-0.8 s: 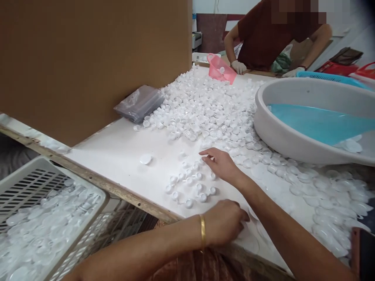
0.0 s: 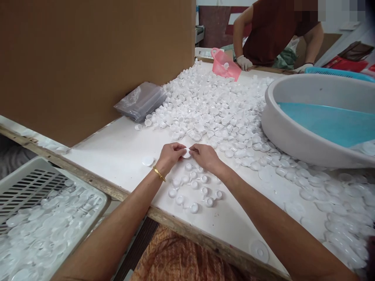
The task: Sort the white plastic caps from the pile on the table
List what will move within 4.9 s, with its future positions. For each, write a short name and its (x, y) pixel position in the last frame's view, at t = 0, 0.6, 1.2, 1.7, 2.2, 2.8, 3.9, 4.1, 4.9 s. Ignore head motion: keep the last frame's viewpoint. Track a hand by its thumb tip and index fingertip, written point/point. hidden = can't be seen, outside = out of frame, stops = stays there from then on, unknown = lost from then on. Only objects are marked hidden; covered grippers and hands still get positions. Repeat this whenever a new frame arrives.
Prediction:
white plastic cap: (187, 153) (188, 154) (188, 153) (161, 162) (152, 168) stops
white plastic cap: hidden hidden hidden hidden hidden hidden (242, 197) (199, 156) (186, 150)
left hand: (187, 151)/(187, 149) (188, 152)/(186, 149) (187, 161)/(191, 154) (161, 164)/(159, 162) (180, 173)/(184, 170) (182, 172)/(184, 167) (184, 154)/(188, 151) (193, 150)/(196, 155) (189, 152)/(187, 150)
right hand: (191, 152)/(189, 151) (191, 150)/(189, 152) (189, 151)/(189, 152) (241, 207)/(237, 203) (246, 221)/(245, 227) (265, 228)/(264, 232) (241, 197)/(245, 200) (203, 157)/(201, 157) (194, 158)/(185, 154)

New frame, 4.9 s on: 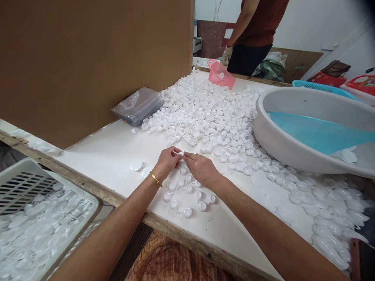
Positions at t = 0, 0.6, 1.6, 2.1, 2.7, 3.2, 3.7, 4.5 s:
white plastic cap: (181, 155) (183, 156) (184, 158) (183, 157) (185, 159) (185, 156) (184, 159) (190, 178)
left hand: (185, 156)/(182, 154) (185, 159)/(184, 157) (184, 158)/(184, 155) (185, 157)/(183, 154) (183, 158)/(182, 154) (183, 160)/(184, 156) (175, 147)/(185, 149) (179, 149)/(193, 146)
right hand: (189, 163)/(181, 158) (193, 166)/(183, 160) (189, 162)/(183, 154) (192, 163)/(184, 159) (194, 164)/(186, 152) (188, 165)/(189, 152) (189, 164)/(187, 157) (188, 182)/(190, 188)

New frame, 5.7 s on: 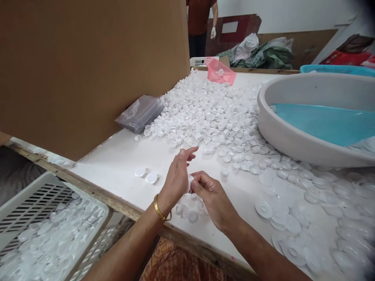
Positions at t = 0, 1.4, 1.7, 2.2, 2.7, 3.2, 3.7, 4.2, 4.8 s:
white plastic cap: (190, 183) (202, 171) (182, 163) (170, 165) (158, 166) stops
left hand: (182, 150)/(197, 148) (202, 174)/(200, 165) (183, 165)/(180, 158) (167, 165)/(166, 158) (189, 172)/(190, 170) (186, 169)/(186, 168) (188, 172)/(184, 169) (192, 170)/(188, 166) (185, 166)/(183, 165)
right hand: (191, 181)/(192, 190) (203, 167)/(201, 175) (218, 176)/(213, 176) (267, 196)/(263, 199) (199, 167)/(196, 165) (190, 166)/(189, 166) (190, 169)/(188, 167) (188, 169)/(188, 166) (276, 196)/(275, 194)

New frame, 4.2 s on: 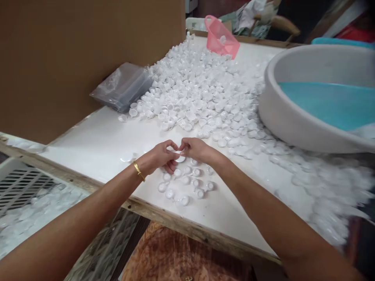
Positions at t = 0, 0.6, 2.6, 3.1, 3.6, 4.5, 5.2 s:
white plastic cap: (180, 157) hidden hidden hidden hidden (148, 155) (148, 155)
white plastic cap: hidden (260, 182) (183, 143) (186, 144) (184, 145) hidden (161, 128)
left hand: (183, 155)/(179, 151) (175, 152)/(173, 150) (191, 140)/(185, 141) unknown
right hand: (179, 154)/(179, 151) (265, 180)/(263, 178) (187, 145)/(191, 144) (187, 146)/(195, 146) (184, 145)/(192, 147) (183, 152)/(181, 153) (257, 190)/(255, 183)

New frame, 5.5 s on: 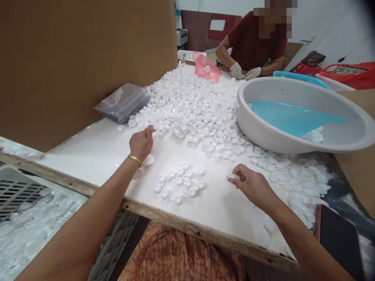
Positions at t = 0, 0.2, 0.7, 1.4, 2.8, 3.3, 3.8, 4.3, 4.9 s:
white plastic cap: (151, 140) (146, 143) (134, 149) stops
white plastic cap: (233, 177) (203, 165) (191, 157) (183, 156) hidden hidden hidden hidden (165, 154)
white plastic cap: hidden hidden hidden hidden (248, 164) (246, 165) (201, 169) stops
left hand: (151, 129)/(154, 132) (155, 134)/(156, 138) (186, 156)/(185, 155) (184, 153)/(182, 155) (203, 137)/(203, 125) (180, 134)/(177, 122) (171, 138)/(170, 135) (172, 135)/(168, 138) (201, 164)/(201, 164)
right hand: (231, 179)/(235, 180) (202, 168)/(202, 167) (195, 159)/(193, 155) (185, 153)/(184, 151) (247, 163)/(245, 160) (249, 164)/(245, 166) (207, 175)/(203, 177) (208, 179)/(200, 177) (208, 179)/(203, 178)

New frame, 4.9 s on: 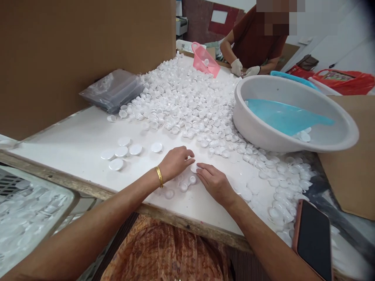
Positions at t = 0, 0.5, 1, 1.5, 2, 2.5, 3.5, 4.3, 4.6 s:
white plastic cap: hidden hidden hidden hidden (241, 186) (227, 175) (165, 155) (162, 158) (162, 157)
left hand: (194, 160)/(194, 160) (194, 160)/(196, 157) (211, 152)/(220, 140) (214, 152)/(217, 138) (162, 128)/(159, 119) (170, 169)/(171, 162) (160, 152)/(165, 151) (163, 156)/(162, 157) (161, 147)/(162, 149)
right hand: (200, 174)/(195, 174) (199, 172)/(196, 165) (213, 174)/(213, 163) (213, 169)/(212, 160) (240, 188)/(238, 181) (224, 179)/(224, 170) (169, 159)/(171, 160) (169, 161)/(166, 162) (169, 165)/(163, 159)

